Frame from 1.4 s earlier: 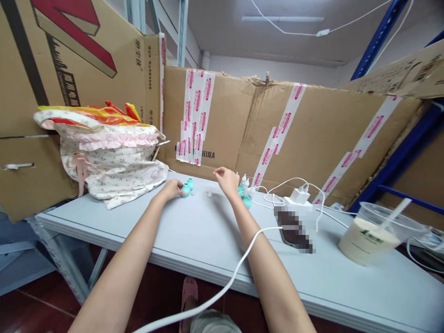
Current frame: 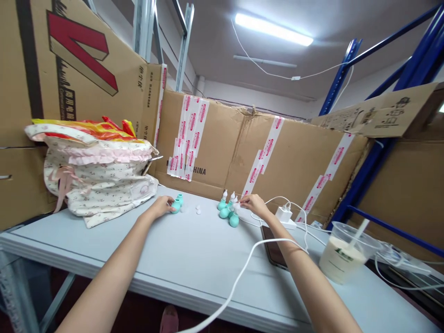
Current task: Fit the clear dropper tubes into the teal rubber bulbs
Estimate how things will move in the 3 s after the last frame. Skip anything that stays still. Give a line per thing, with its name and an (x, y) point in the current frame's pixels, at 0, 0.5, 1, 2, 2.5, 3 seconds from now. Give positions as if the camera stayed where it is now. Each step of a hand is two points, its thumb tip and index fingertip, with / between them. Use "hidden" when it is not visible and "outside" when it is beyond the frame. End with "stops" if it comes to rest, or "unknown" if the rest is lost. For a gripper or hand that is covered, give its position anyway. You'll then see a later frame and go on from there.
teal rubber bulb: (224, 213) (216, 193) (217, 208) (216, 207) (211, 201) (214, 206)
clear dropper tube with white tip: (236, 206) (226, 185) (224, 203) (237, 193) (247, 192) (228, 204)
left hand: (177, 210)/(175, 204) (182, 192)/(179, 186) (228, 211)/(225, 211) (226, 208)/(222, 210) (222, 202)/(218, 199) (228, 208)/(229, 198)
right hand: (240, 203)/(237, 203) (232, 182)/(228, 182) (224, 200)/(222, 198) (235, 194)/(230, 190) (253, 191)/(233, 185) (231, 198)/(229, 214)

